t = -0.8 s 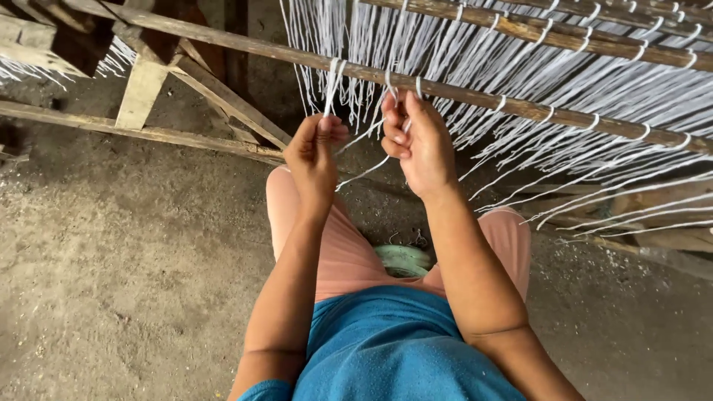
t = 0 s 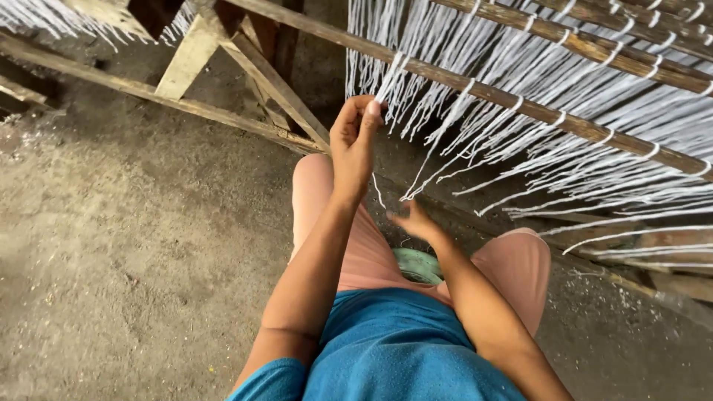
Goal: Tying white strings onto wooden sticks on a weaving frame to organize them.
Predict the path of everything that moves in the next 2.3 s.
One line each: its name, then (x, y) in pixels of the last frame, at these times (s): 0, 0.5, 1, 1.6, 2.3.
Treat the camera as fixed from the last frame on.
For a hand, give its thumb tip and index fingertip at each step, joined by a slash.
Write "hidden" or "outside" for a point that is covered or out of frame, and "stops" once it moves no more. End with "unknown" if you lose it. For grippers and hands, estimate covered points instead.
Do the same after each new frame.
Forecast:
white string: (382, 89) (379, 84) (380, 84) (371, 84) (309, 58)
white string: (390, 85) (402, 82) (402, 103) (386, 85) (364, 77)
white string: (439, 136) (451, 113) stops
left hand: (371, 103)/(381, 104) (368, 101)/(370, 102) (368, 99)/(372, 97) (356, 101)/(354, 103) (301, 71)/(305, 76)
right hand: (387, 216)/(402, 209) (389, 94)/(380, 91) (378, 152)/(373, 163) (350, 115)/(341, 124) (356, 91)/(340, 99)

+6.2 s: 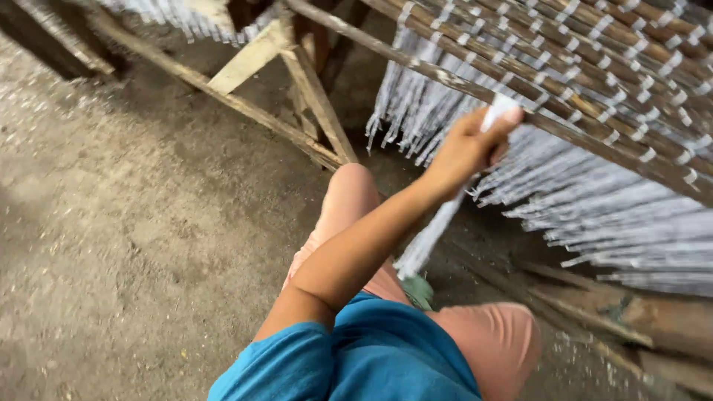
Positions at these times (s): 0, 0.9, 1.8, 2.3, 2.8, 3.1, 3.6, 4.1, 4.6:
thick bundle of white strings: (477, 150) (503, 189) (494, 181) (496, 181) (483, 166) (474, 164) (460, 152) (443, 150) (444, 150)
white string: hidden hidden (516, 192) (512, 191) (544, 192) (526, 196) (514, 228) outside outside
white string: hidden hidden hidden hidden hidden (494, 173) (500, 188) outside outside
left hand: (517, 110)/(508, 138) (507, 195)/(508, 194) (527, 194)/(518, 181) (521, 196)/(511, 190) (512, 155)/(502, 165) (504, 179)/(494, 180) (468, 153)/(463, 162) (453, 142)/(443, 156) (453, 147)/(445, 155)

